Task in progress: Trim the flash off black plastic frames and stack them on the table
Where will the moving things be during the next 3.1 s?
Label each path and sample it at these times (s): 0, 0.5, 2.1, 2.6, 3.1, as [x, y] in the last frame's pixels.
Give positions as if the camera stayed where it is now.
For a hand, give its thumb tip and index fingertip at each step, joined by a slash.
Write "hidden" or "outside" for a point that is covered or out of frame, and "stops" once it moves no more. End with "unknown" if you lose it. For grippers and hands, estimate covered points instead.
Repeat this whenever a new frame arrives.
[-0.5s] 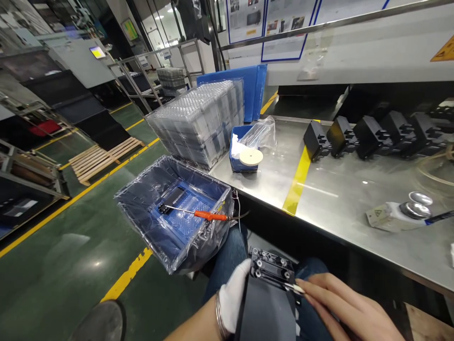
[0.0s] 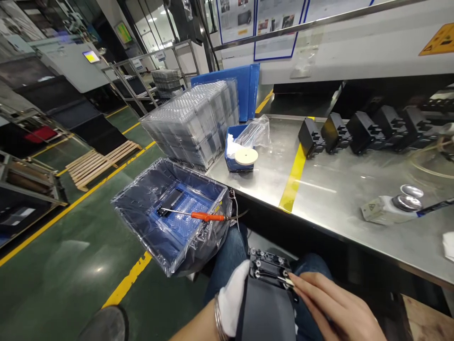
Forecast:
black plastic frame: hidden [264, 299] hidden [248, 269] [248, 269]
metal trimming knife: [287, 281] [284, 278] [278, 253] [279, 246] [287, 243]
right hand: [308, 299]/[291, 285] [300, 291]/[286, 278] [286, 265]/[274, 251] [289, 260]/[277, 246] [297, 260]/[283, 243]

